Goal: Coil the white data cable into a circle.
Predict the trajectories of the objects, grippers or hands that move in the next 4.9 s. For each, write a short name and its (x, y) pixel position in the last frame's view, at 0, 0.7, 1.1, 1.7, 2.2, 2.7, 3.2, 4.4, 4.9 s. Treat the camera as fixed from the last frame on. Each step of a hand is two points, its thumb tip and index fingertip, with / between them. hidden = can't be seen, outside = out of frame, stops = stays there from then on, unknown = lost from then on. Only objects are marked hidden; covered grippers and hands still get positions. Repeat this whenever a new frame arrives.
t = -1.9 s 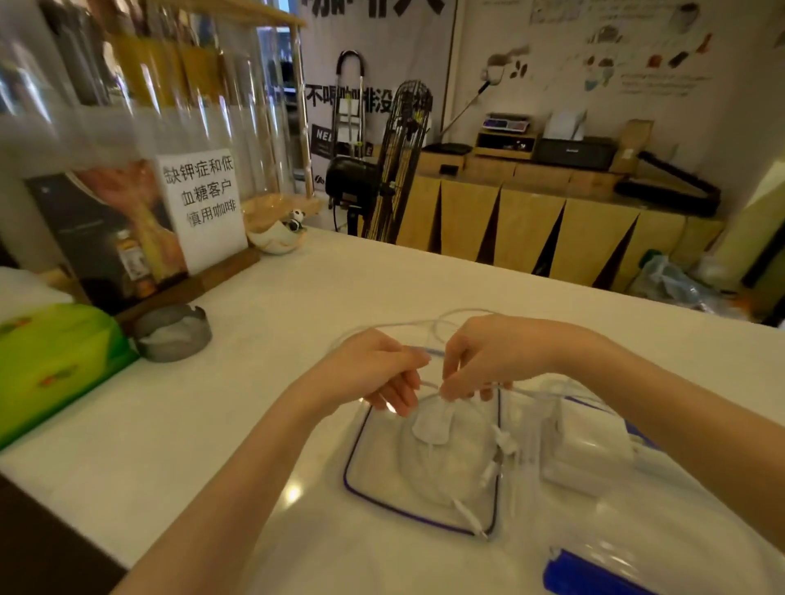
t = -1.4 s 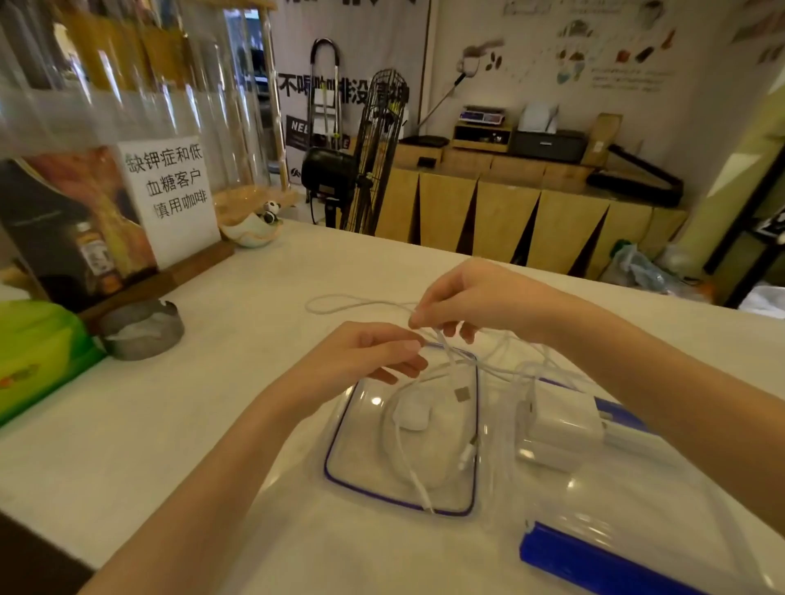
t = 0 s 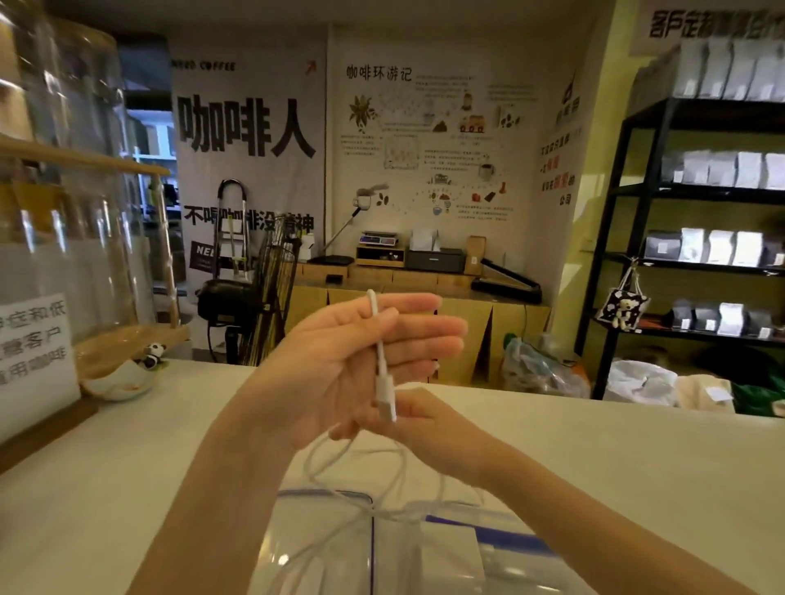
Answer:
white USB data cable: (380, 393) (330, 373) (374, 347) (325, 383) (325, 355) (363, 365) (347, 351) (367, 360) (345, 352)
left hand: (399, 311)/(449, 307) (357, 340)/(380, 349) (383, 314)/(422, 379) (302, 281)/(333, 288) (328, 309)/(356, 326) (388, 333)/(389, 389) (324, 281)/(353, 284) (381, 312)/(372, 369) (358, 309)/(344, 357)
right hand: (367, 409)/(352, 422) (339, 384)/(329, 392) (391, 321)/(384, 310) (336, 434)/(303, 408) (342, 380)/(315, 361) (383, 326)/(370, 321) (351, 395)/(320, 400) (429, 360)/(442, 399) (463, 323)/(452, 373)

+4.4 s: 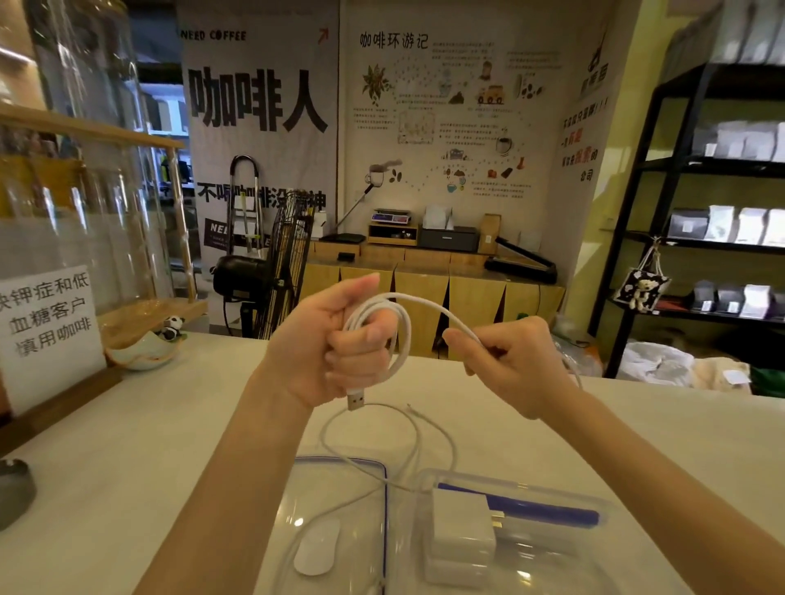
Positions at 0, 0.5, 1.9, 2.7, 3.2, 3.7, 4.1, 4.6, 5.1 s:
white USB data cable: (386, 329) (361, 321) (365, 311) (371, 358) (436, 381) (424, 340) (385, 341) (449, 394) (463, 377)
left hand: (400, 282)/(392, 337) (376, 279)/(363, 325) (342, 265)/(375, 274) (358, 285)/(397, 304) (462, 356)/(465, 415) (399, 262)/(431, 265) (364, 268)/(409, 286) (474, 331)/(479, 434) (501, 344)/(458, 387)
right hand: (447, 332)/(459, 371) (481, 297)/(468, 347) (431, 391)/(411, 407) (394, 391)/(379, 384) (471, 346)/(464, 341) (436, 360)/(412, 365) (425, 388)/(404, 376) (481, 371)/(475, 358) (488, 363)/(472, 400)

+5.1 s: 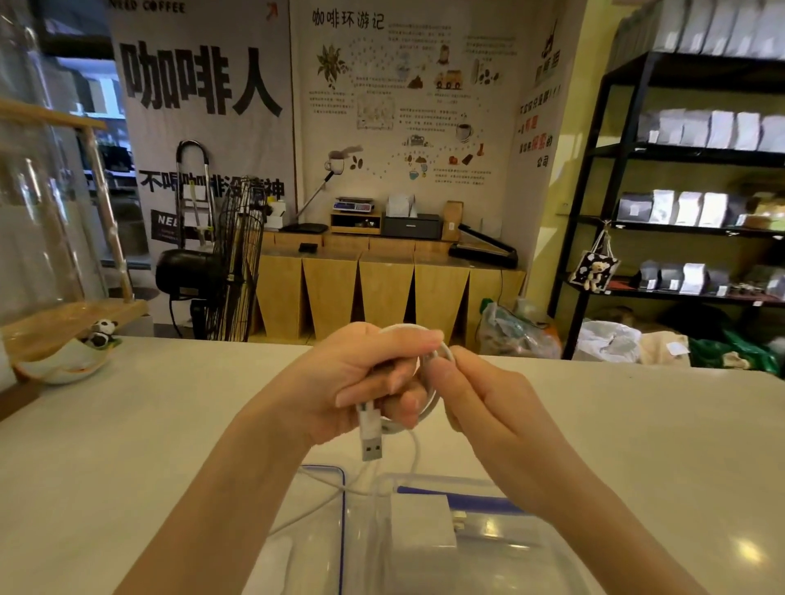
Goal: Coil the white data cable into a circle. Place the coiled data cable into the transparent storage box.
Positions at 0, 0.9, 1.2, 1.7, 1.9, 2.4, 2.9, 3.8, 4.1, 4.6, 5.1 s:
white USB data cable: (411, 380) (453, 353) (452, 385) (454, 368) (463, 368) (471, 367) (481, 377) (504, 464) (545, 526) (533, 573) (547, 579)
left hand: (453, 341)/(406, 392) (436, 321)/(438, 366) (452, 352)/(442, 375) (446, 332)/(440, 376) (452, 337)/(448, 381) (467, 341)/(463, 377) (472, 342)/(470, 387) (497, 424)/(490, 464) (527, 540)/(542, 517) (508, 559)/(493, 557) outside/(538, 573)
right hand: (438, 363)/(423, 405) (474, 327)/(460, 366) (500, 359)/(513, 388) (476, 349)/(463, 331) (483, 344)/(466, 329) (468, 344)/(489, 335) (470, 346)/(456, 348) (541, 465)/(526, 477) (578, 554)/(561, 528) (561, 551)/(553, 554) (561, 541)/(548, 542)

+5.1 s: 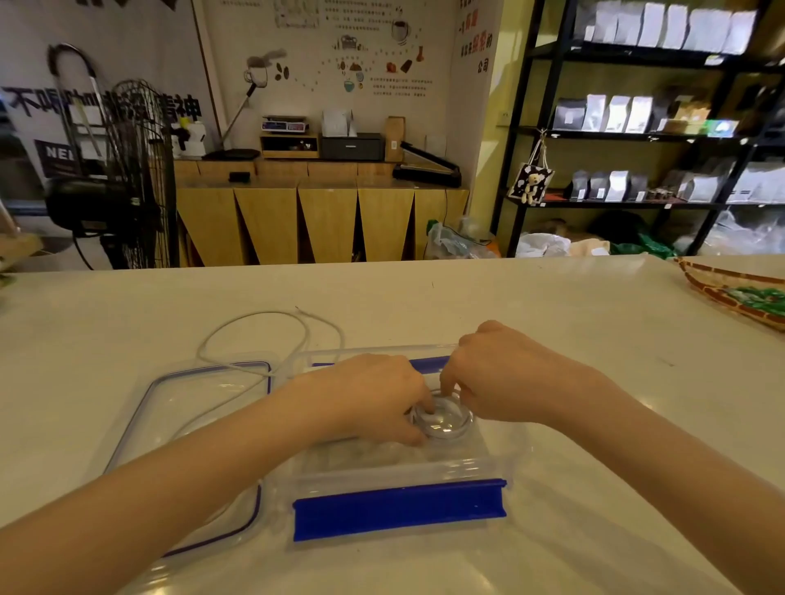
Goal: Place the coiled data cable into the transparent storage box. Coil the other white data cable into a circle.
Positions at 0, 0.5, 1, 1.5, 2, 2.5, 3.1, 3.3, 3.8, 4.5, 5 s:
white USB data cable: (251, 371) (251, 371) (251, 371) (241, 378) (221, 291) (250, 168) (290, 181) (273, 188) (227, 244) (261, 216) (260, 197)
left hand: (431, 435)/(436, 412) (364, 355)/(384, 350) (247, 406)/(240, 404) (224, 391)/(235, 390) (236, 395)/(236, 402) (265, 229)/(311, 252) (272, 164)/(296, 177) (272, 140)/(299, 157) (219, 154)/(260, 146) (306, 208)/(333, 229) (266, 144)/(312, 150)
right hand: (449, 382)/(443, 387) (373, 342)/(353, 348) (233, 354)/(236, 358) (264, 382)/(264, 372) (258, 222)/(254, 222) (337, 99)/(327, 99) (349, 186)/(353, 157) (328, 194)/(310, 197) (262, 301)/(242, 293) (299, 177)/(284, 177) (298, 201)/(271, 206)

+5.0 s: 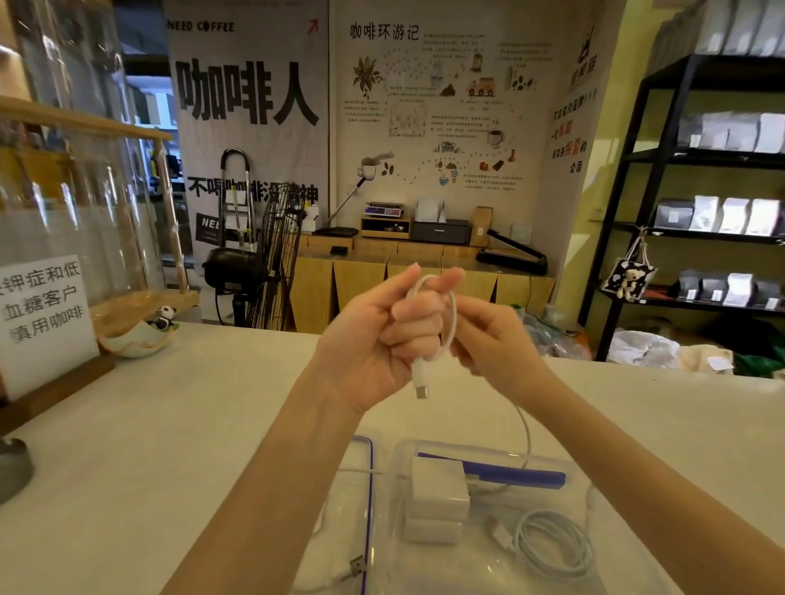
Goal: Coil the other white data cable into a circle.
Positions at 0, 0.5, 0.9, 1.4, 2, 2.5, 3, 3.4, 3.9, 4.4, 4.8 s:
white USB data cable: (435, 319) (353, 326) (382, 337) (400, 316) (348, 327) (341, 287) (374, 324) (387, 327) (377, 294) (348, 315) (403, 331)
left hand: (432, 270)/(475, 282) (335, 250)/(373, 254) (404, 306)/(405, 347) (411, 292)/(423, 329) (317, 252)/(341, 260) (365, 276)/(381, 305) (392, 287)/(395, 328) (404, 293)/(397, 322) (362, 248)/(367, 257) (347, 256)/(371, 280) (423, 317)/(426, 354)
right hand: (439, 309)/(420, 313) (364, 380)/(340, 353) (397, 333)/(394, 330) (418, 297)/(402, 288) (360, 371)/(337, 377) (383, 351)/(369, 333) (385, 307)/(386, 305) (397, 292)/(389, 296) (393, 316)/(364, 308) (375, 386)/(351, 385) (422, 319)/(420, 322)

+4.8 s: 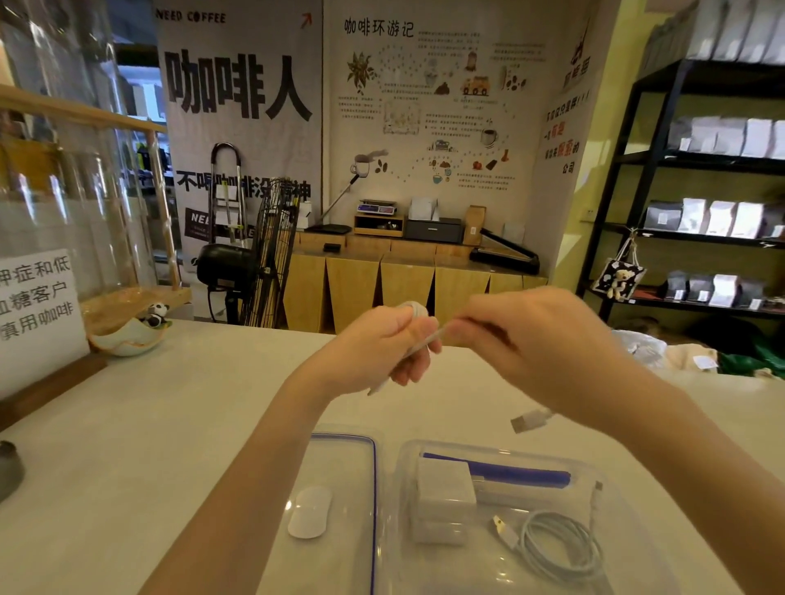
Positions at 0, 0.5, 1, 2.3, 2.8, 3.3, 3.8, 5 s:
white USB data cable: (417, 331) (440, 318) (396, 310) (469, 378) (506, 361) (508, 367) (504, 372) (484, 344)
left hand: (434, 317)/(437, 354) (447, 264)/(449, 329) (382, 248)/(401, 274) (501, 317)/(471, 380) (500, 329)/(510, 360) (502, 334)/(502, 366) (493, 350)/(487, 384) (473, 308)/(466, 353)
right hand: (440, 319)/(434, 322) (467, 294)/(439, 301) (412, 378)/(385, 359) (478, 350)/(478, 376) (516, 319)/(513, 356) (524, 321)/(508, 360) (524, 332)/(503, 348) (524, 318)/(541, 377)

